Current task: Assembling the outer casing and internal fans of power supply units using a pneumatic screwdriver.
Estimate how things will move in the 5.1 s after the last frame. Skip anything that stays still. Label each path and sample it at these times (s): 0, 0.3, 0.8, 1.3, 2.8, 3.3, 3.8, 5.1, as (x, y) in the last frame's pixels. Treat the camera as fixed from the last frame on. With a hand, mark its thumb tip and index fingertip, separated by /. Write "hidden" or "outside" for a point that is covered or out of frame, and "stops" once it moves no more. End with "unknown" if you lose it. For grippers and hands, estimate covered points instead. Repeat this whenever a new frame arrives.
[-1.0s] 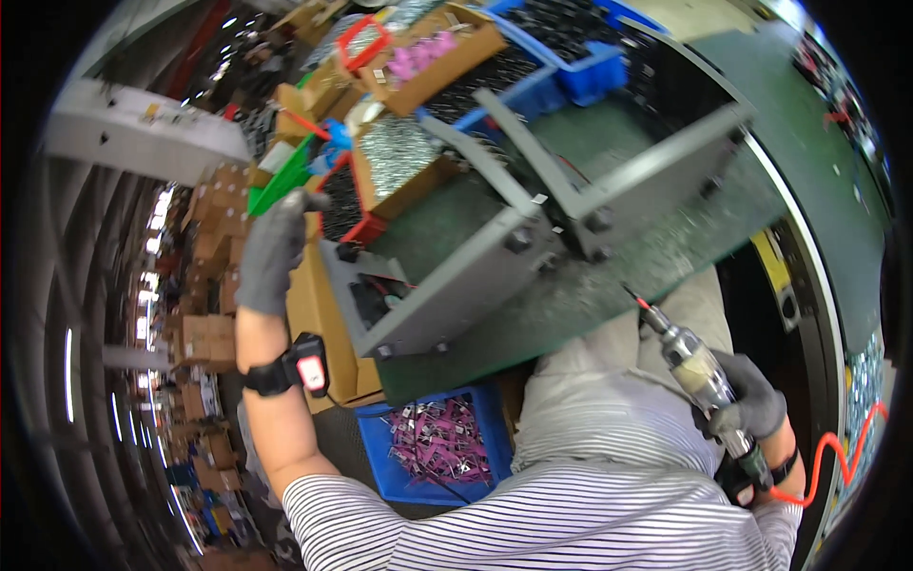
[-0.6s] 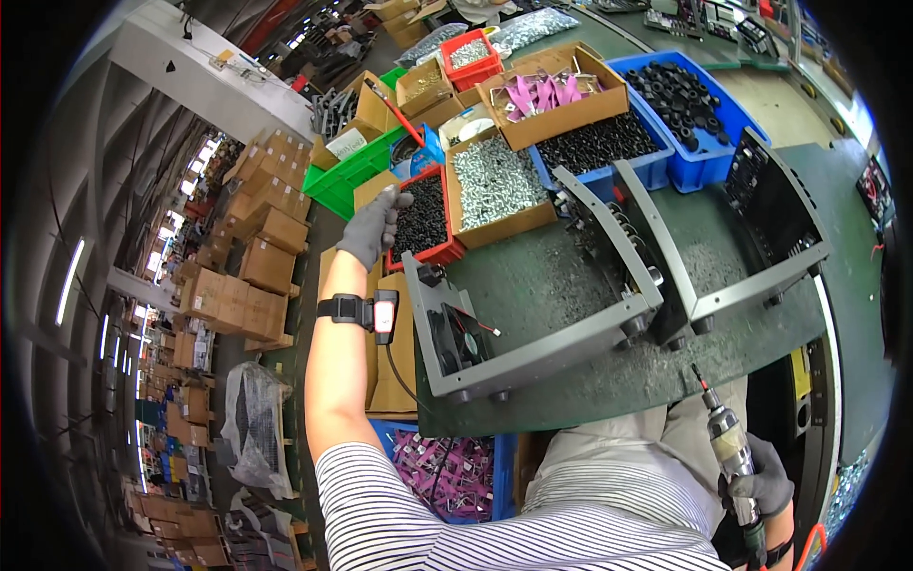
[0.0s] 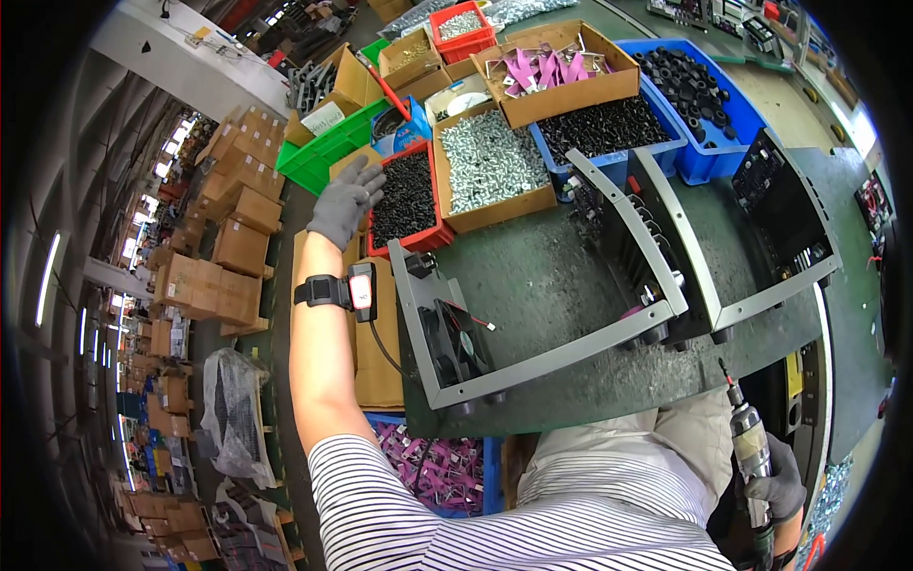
pneumatic screwdriver with orange coiled hose: (750, 445) (774, 463) (800, 482) (810, 468) (825, 436) stops
grey power supply casing with fan: (756, 257) (756, 257) (756, 257) (756, 257) (801, 322) (842, 303) (885, 337) (877, 324)
grey power supply casing with fan: (542, 314) (542, 314) (542, 314) (542, 314) (542, 314) (542, 314) (541, 310) (832, 167)
left hand: (367, 172)/(367, 159) (363, 174)/(360, 153) (319, 208)/(333, 183) (442, 230)/(437, 184) (885, 262)/(867, 225) (316, 245)/(325, 236) (364, 233)/(414, 244) unknown
right hand: (744, 497)/(745, 444) (766, 499)/(777, 449) (798, 464)/(790, 464) (803, 460)/(800, 464) (860, 373)/(867, 354) (882, 349)/(881, 335) unknown

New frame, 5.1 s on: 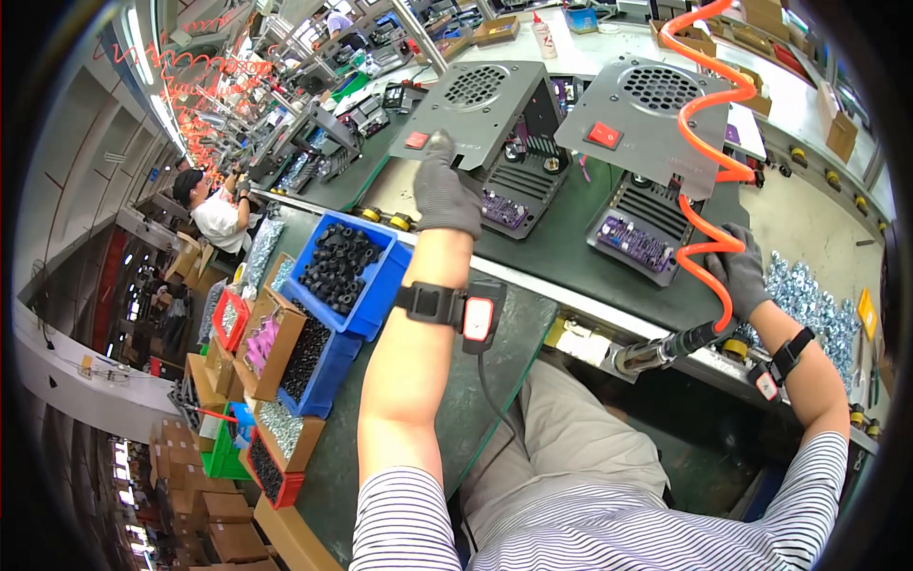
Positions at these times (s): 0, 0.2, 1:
left hand: (435, 125)/(440, 122) (421, 146)/(449, 152) (405, 406)/(402, 379)
right hand: (716, 259)/(719, 230) (716, 256)/(716, 233) (698, 266)/(710, 235)

